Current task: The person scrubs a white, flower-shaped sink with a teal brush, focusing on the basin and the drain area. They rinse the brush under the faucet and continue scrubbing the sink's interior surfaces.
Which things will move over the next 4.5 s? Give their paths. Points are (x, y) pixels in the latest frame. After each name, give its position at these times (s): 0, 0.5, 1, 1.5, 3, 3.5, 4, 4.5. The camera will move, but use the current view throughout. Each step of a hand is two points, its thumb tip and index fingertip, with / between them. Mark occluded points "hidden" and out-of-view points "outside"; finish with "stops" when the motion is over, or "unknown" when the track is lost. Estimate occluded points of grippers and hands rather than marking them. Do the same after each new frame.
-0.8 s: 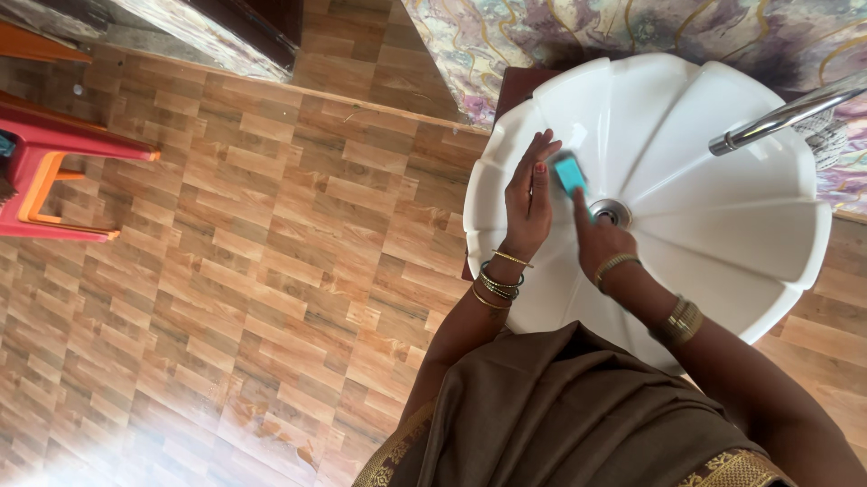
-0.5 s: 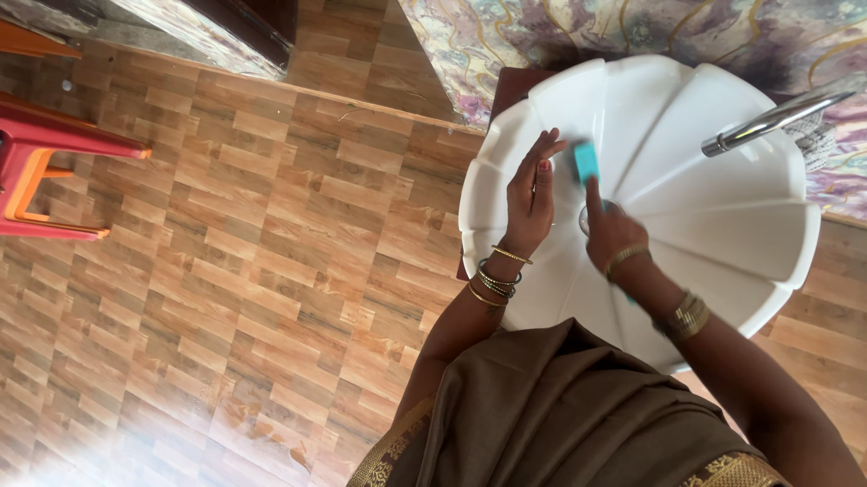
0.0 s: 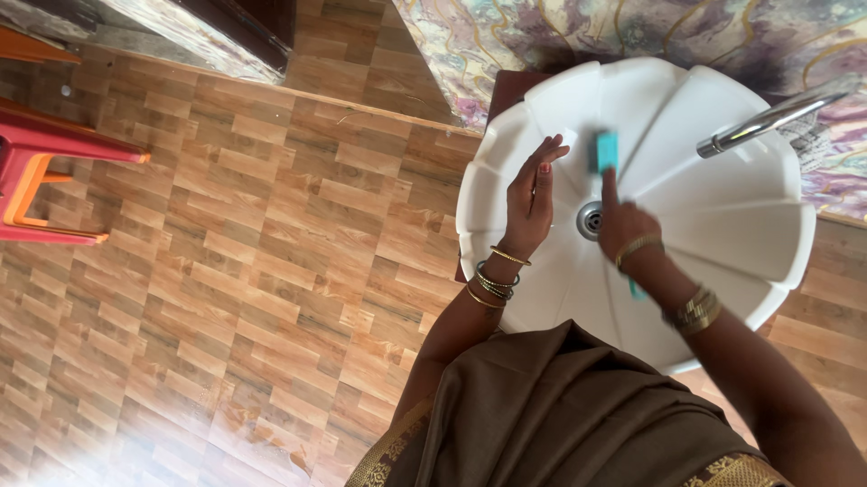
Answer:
teal scrub brush: (615, 206) (616, 235) (624, 234) (636, 231) (652, 253) (643, 265) (637, 264) (644, 273)
right hand: (606, 222)/(617, 167) (613, 248)/(619, 197) (616, 247)/(625, 197) (636, 244)/(637, 193) (642, 257)/(644, 217) (630, 271)/(637, 230) (629, 269)/(632, 229) (640, 274)/(633, 242)

